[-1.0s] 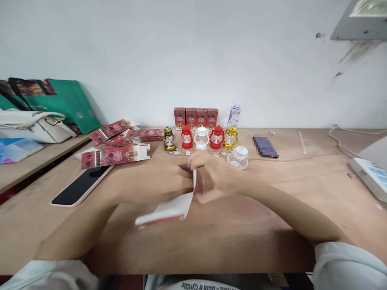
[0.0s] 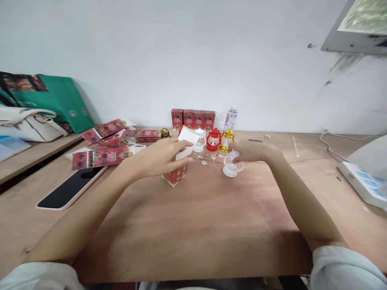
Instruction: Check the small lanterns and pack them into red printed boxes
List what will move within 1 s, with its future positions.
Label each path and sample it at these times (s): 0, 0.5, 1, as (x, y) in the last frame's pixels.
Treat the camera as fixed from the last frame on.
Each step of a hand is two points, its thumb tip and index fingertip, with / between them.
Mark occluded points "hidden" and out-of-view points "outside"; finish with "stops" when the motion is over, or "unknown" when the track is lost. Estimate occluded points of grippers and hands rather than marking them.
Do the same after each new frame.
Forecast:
red printed box: (176, 168) (173, 163) (199, 165)
small white lantern: (233, 164) (225, 169) (204, 135)
left hand: (190, 158)/(191, 150) (154, 150)/(169, 149) (195, 169)/(195, 172)
right hand: (235, 163)/(234, 158) (234, 157)/(228, 146) (220, 130)/(226, 122)

